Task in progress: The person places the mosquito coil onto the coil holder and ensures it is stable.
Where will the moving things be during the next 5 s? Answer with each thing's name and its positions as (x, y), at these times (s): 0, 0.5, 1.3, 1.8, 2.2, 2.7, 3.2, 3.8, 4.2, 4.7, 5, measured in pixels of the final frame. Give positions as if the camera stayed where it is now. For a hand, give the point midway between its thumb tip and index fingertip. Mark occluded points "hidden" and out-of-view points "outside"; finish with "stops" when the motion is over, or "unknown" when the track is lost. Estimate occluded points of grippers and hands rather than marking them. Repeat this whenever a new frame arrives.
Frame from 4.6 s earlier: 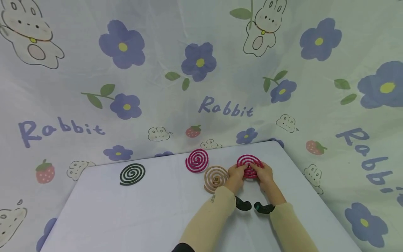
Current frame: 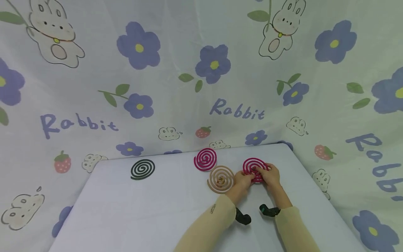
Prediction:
left hand: (249, 174) (248, 182) (248, 192) (243, 199) (235, 203) (220, 205) (204, 205) (178, 203) (157, 199) (140, 190) (135, 183)
right hand: (259, 167) (260, 168) (262, 172) (260, 178) (255, 183) (243, 188) (229, 192) (205, 202) (189, 206) (175, 211) (171, 211)

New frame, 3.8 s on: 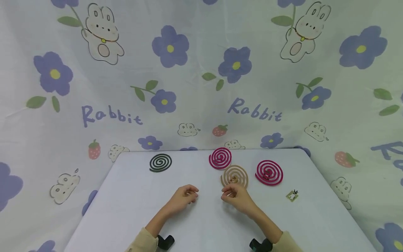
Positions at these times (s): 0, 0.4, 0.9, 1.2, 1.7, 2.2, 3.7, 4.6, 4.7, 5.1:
dark green mosquito coil: (161, 162) (161, 162) (161, 162) (161, 162) (161, 163) (161, 163) (161, 175) (168, 188) (168, 189) (170, 193)
left hand: (193, 196) (173, 190) (158, 181) (154, 174) (153, 170) (152, 172) (156, 188) (161, 203) stops
right hand: (219, 197) (204, 199) (190, 203) (186, 202) (183, 201) (178, 199) (178, 193) stops

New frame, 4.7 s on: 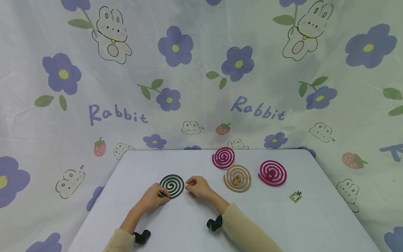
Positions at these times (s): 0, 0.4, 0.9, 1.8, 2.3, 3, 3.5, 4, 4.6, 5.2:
dark green mosquito coil: (171, 186) (173, 190) (173, 189) (172, 190) (173, 189) (178, 184) (184, 182) (193, 179) (201, 181) (207, 183)
left hand: (164, 202) (164, 200) (158, 189) (159, 191) (159, 189) (164, 183) (173, 177) (181, 176) (189, 177) (197, 179)
right hand: (181, 189) (181, 188) (179, 188) (177, 190) (178, 187) (181, 182) (188, 176) (194, 176) (200, 179) (206, 179)

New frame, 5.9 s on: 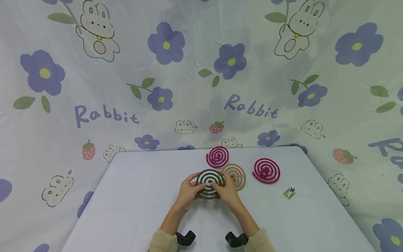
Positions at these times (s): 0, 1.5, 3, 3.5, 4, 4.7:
dark green mosquito coil: (210, 184) (238, 186) (267, 190) (272, 185) (284, 172) (294, 171)
left hand: (200, 180) (229, 183) (260, 185) (265, 181) (276, 169) (289, 167)
right hand: (210, 178) (238, 184) (270, 187) (275, 184) (288, 172) (300, 171)

